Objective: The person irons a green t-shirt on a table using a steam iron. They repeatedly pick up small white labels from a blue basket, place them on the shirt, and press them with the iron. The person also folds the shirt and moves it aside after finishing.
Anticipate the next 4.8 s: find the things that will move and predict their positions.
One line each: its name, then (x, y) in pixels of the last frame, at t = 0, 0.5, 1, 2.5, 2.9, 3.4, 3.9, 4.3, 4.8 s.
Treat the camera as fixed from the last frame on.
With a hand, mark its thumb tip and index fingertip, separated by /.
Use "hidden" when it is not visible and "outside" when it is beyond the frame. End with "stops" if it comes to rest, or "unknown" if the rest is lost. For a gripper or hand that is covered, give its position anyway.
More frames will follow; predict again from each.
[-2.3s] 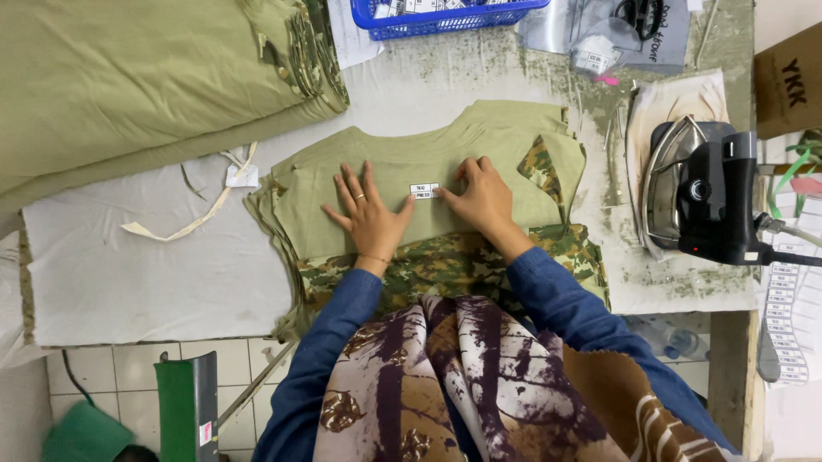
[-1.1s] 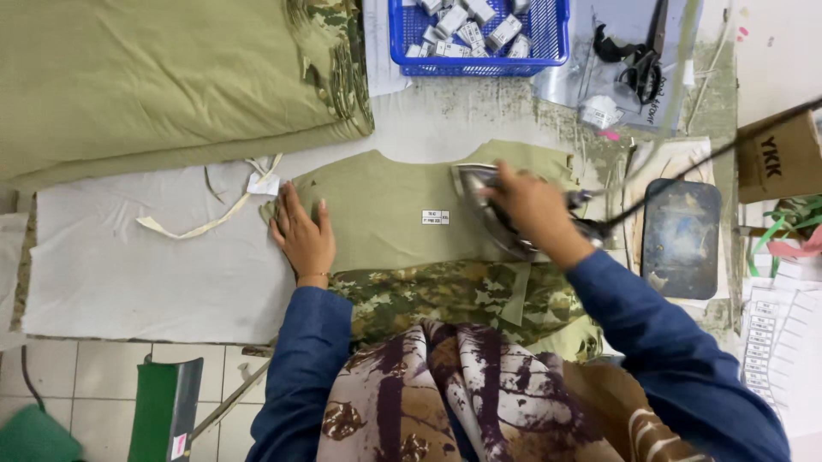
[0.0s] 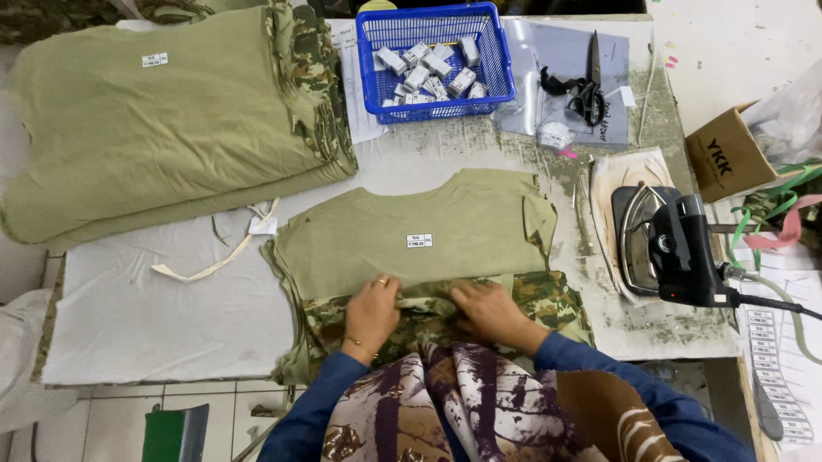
green and camouflage shirt panel: (426, 308) (429, 254) (431, 245) (440, 245) (440, 240) (423, 239) stops
left hand: (392, 308)/(395, 294) (338, 232)/(334, 232) (342, 223)/(325, 209) (398, 247)/(389, 218) (397, 248)/(389, 218) (383, 241)/(372, 215) (360, 232)/(343, 207) (358, 231)/(342, 208) (449, 231)/(442, 234)
right hand: (460, 323)/(455, 299) (510, 221)/(509, 208) (512, 218)/(523, 213) (496, 222)/(501, 219) (502, 196)/(507, 197) (469, 216)/(481, 182) (556, 148)/(556, 149) (556, 154)/(559, 145) (450, 229)/(450, 224)

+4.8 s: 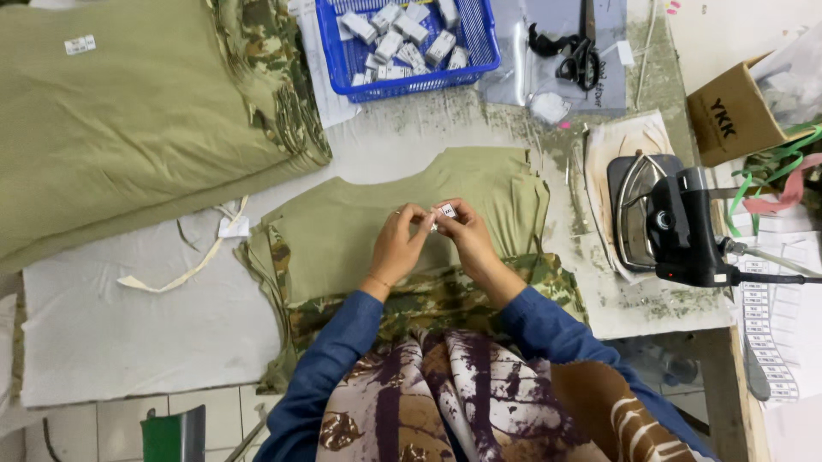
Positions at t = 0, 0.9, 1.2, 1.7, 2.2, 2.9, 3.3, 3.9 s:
black steam iron: (673, 222) (673, 222) (673, 222) (674, 218) (472, 220) (656, 208) (669, 211) (669, 211)
green and camouflage shirt panel: (430, 299) (430, 299) (430, 299) (430, 299) (430, 299) (430, 299) (430, 299) (428, 257)
small white label: (442, 213) (405, 231) stops
left hand: (434, 219)/(427, 221) (390, 242)/(339, 208) (390, 243)/(340, 207) (315, 227)/(288, 207) (297, 228)/(273, 211) (293, 231)/(270, 218) (383, 265)/(375, 249) (356, 274)/(347, 261)
right hand: (435, 213)/(435, 208) (422, 232)/(443, 220) (420, 234)/(443, 220) (680, 167)/(712, 158) (433, 225)/(439, 197) (654, 149)/(678, 158) (464, 267)/(470, 252) (503, 251)/(501, 231)

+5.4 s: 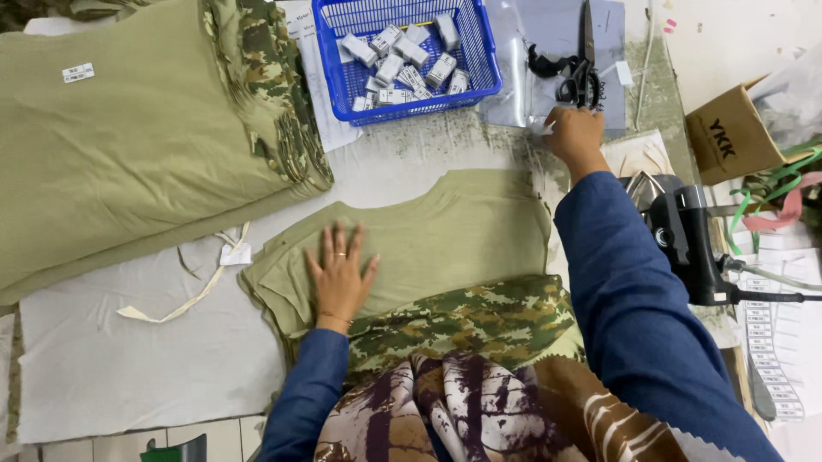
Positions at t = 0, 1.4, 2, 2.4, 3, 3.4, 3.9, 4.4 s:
black steam iron: (681, 239) (681, 239) (681, 239) (681, 239) (681, 239) (681, 239) (647, 233) (400, 254)
small white label: hidden (438, 247) (411, 256) stops
left hand: (378, 258)/(360, 225) (389, 260)/(369, 231) (389, 264)/(343, 237) (395, 262)/(342, 232) (393, 260)/(343, 233) (387, 258)/(360, 228) (308, 257)/(285, 238) (280, 262)/(269, 243)
right hand: (545, 137)/(550, 125) (433, 251)/(442, 239) (428, 257)/(451, 244) (427, 258)/(451, 242) (423, 259)/(450, 242) (448, 248)/(470, 232) (633, 188)/(652, 191) (360, 275)/(370, 230)

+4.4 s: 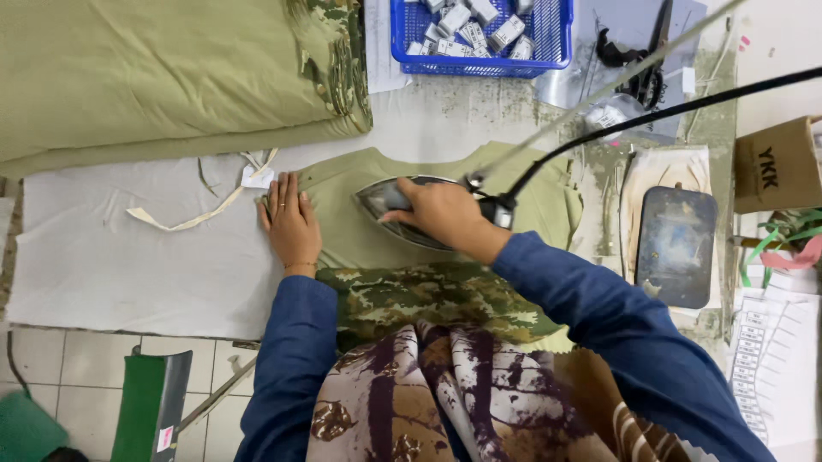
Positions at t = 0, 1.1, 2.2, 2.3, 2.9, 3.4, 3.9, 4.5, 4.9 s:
black steam iron: (430, 212) (707, 250) stops
green and camouflage shirt panel: (430, 295) (443, 279) (436, 222) (433, 227) (438, 214) stops
small white label: hidden hidden hidden hidden hidden hidden (532, 172) (438, 216) (437, 216)
left hand: (303, 196)/(295, 174) (441, 298)/(436, 275) (369, 178)/(349, 180) (361, 173)/(340, 173) (376, 203)/(352, 174) (381, 205)/(364, 174) (397, 212)/(389, 183) (420, 217)/(377, 177) (423, 223)/(379, 176)
right hand: (387, 224)/(405, 181) (465, 266)/(469, 275) (521, 184)/(523, 178) (528, 182)/(525, 174) (509, 207)/(534, 171) (613, 122)/(619, 120) (518, 178)/(533, 158) (448, 223)/(474, 208) (446, 224)/(473, 208)

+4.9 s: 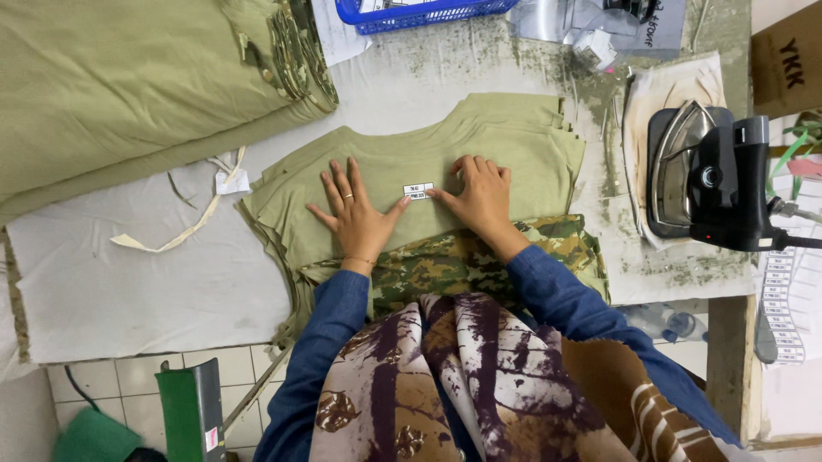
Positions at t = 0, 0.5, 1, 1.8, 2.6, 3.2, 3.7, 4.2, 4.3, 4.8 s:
black steam iron: (713, 178) (713, 178) (605, 164) (688, 176) (713, 184) stops
green and camouflage shirt panel: (434, 263) (434, 263) (434, 263) (434, 263) (434, 256) (427, 194) stops
left hand: (405, 201)/(351, 160) (351, 189)/(317, 166) (321, 188)/(295, 165) (297, 191)/(272, 174) (426, 277)/(425, 255) (328, 171)/(318, 168) (311, 166)/(296, 171) (403, 218)/(401, 181) (400, 213)/(390, 173) (368, 189)/(351, 151)
right hand: (431, 197)/(457, 175) (630, 145)/(696, 120) (582, 141)/(609, 130) (680, 113)/(713, 128) (433, 291)/(452, 269) (520, 144)/(530, 139) (520, 125)/(522, 122) (441, 223)/(438, 173) (456, 198)/(461, 150) (582, 53)/(588, 43)

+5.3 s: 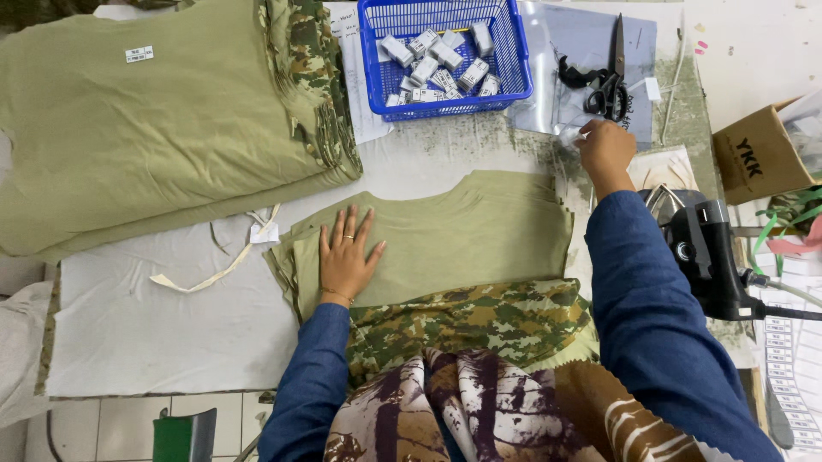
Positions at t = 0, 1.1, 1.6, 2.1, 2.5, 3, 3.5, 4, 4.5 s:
black steam iron: (704, 254) (704, 254) (704, 254) (704, 254) (704, 254) (704, 254) (704, 254) (704, 254) (521, 243)
small white label: hidden (423, 237) (430, 235) (436, 257) (426, 255) stops
small white label: hidden (457, 237) (520, 203) hidden hidden hidden hidden hidden hidden
left hand: (383, 244)/(372, 213) (420, 238)/(421, 227) (419, 245)/(420, 222) (400, 252)/(398, 233) (404, 255)/(395, 239) (411, 260)/(366, 229) (410, 264)/(368, 228) (344, 247)/(314, 225) (323, 242)/(289, 226)
right hand: (580, 142)/(584, 135) (456, 243)/(462, 237) (507, 204)/(511, 192) (449, 248)/(453, 240) (431, 261)/(437, 250) (439, 258)/(459, 244) (439, 259)/(459, 244) (666, 198)/(716, 193) (491, 246)/(500, 221)

